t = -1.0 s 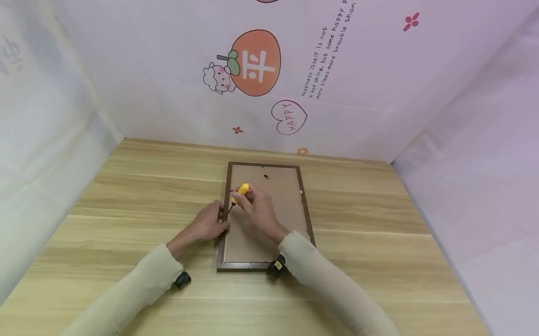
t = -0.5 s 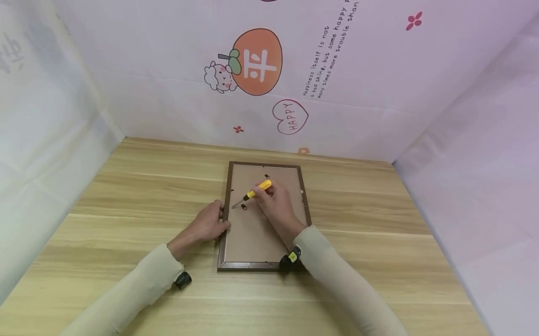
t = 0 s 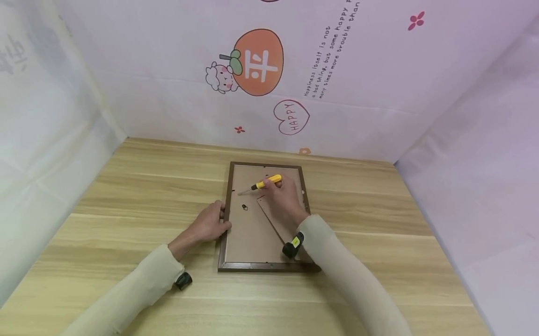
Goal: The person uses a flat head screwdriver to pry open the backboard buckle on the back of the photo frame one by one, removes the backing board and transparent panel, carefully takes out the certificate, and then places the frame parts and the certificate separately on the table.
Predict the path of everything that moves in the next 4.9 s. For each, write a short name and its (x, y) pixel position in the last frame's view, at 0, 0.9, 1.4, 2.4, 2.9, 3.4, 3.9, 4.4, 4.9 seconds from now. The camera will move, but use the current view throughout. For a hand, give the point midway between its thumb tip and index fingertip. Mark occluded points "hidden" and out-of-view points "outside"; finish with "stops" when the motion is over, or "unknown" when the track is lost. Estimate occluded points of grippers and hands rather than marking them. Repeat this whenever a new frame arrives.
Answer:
yellow-handled screwdriver: (261, 184) (258, 183) (257, 183) (238, 174) (238, 174) (249, 179) (255, 188) (262, 192) (286, 186)
right hand: (270, 181) (268, 179) (267, 179) (237, 174) (237, 173) (254, 176) (266, 187) (275, 195) (299, 189)

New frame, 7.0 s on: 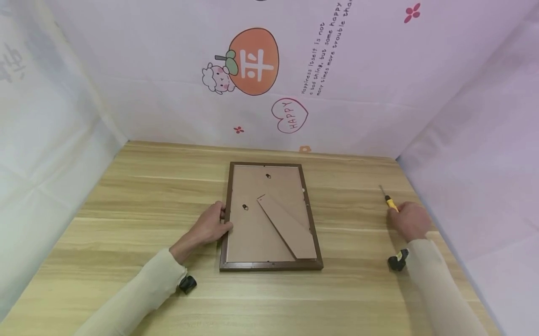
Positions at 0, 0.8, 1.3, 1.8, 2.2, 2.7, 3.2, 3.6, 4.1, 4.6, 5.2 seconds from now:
left hand: (234, 218) (234, 218) (234, 218) (234, 218) (234, 218) (234, 217) (234, 217) (234, 218) (233, 217) (233, 213) (222, 201)
right hand: (399, 214) (407, 216) (407, 216) (410, 208) (399, 200) (354, 202) (325, 210) (314, 214) stops

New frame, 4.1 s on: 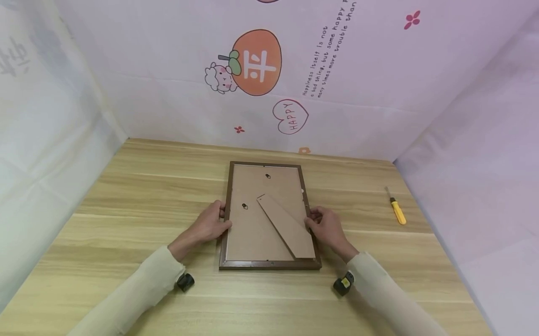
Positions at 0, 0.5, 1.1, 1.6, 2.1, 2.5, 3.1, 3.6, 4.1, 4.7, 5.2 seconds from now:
brown wooden photo frame: (268, 214) (268, 214) (270, 222) (271, 223) (272, 225) (273, 228) (273, 228) (273, 228) (268, 223) (267, 213) (267, 210)
brown backing board with stand: (268, 213) (268, 212) (270, 220) (271, 223) (272, 224) (273, 227) (273, 227) (273, 227) (268, 222) (267, 211) (267, 209)
left hand: (233, 216) (233, 212) (222, 200) (216, 190) (216, 190) (223, 195) (223, 196) (221, 197) (216, 196) (213, 197) (211, 203)
right hand: (312, 217) (312, 217) (314, 213) (312, 208) (311, 205) (308, 202) (330, 205) (339, 211) (338, 206) (332, 206) (325, 208)

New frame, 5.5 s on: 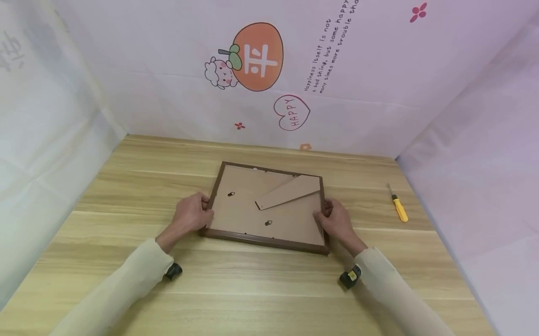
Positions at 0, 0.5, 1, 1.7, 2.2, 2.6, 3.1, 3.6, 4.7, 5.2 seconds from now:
right hand: (325, 206) (328, 205) (327, 203) (326, 204) (294, 198) (263, 207) (262, 208) (262, 208) (261, 205) (259, 210)

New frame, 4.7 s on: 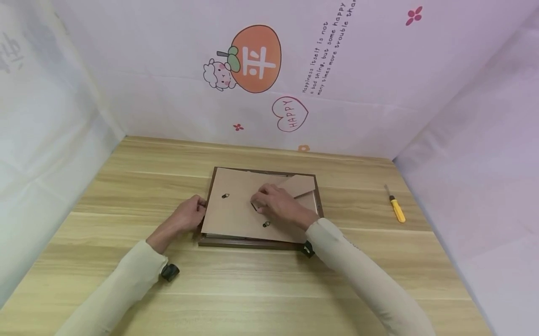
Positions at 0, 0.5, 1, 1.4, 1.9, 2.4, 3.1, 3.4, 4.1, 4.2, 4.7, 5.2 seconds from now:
right hand: (260, 206) (258, 211) (260, 212) (274, 213) (295, 219) (301, 235) (304, 221) (307, 209) (317, 200) (317, 200) (320, 202) (323, 205)

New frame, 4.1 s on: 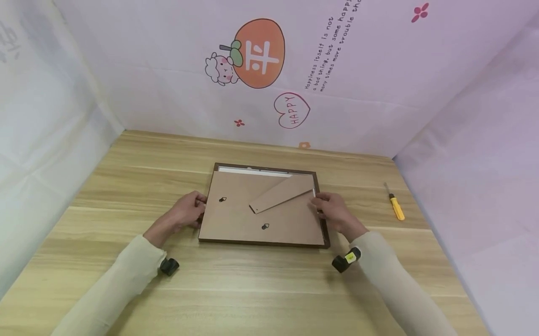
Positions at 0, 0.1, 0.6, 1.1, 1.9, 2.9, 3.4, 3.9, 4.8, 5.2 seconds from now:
brown backing board with stand: (261, 207) (262, 207) (265, 207) (267, 208) (300, 175) (362, 177) (367, 190) (365, 197) (362, 200) (361, 199)
right hand: (318, 197) (318, 198) (321, 199) (324, 203) (366, 184) (401, 215) (397, 226) (390, 233) (380, 233) (381, 230)

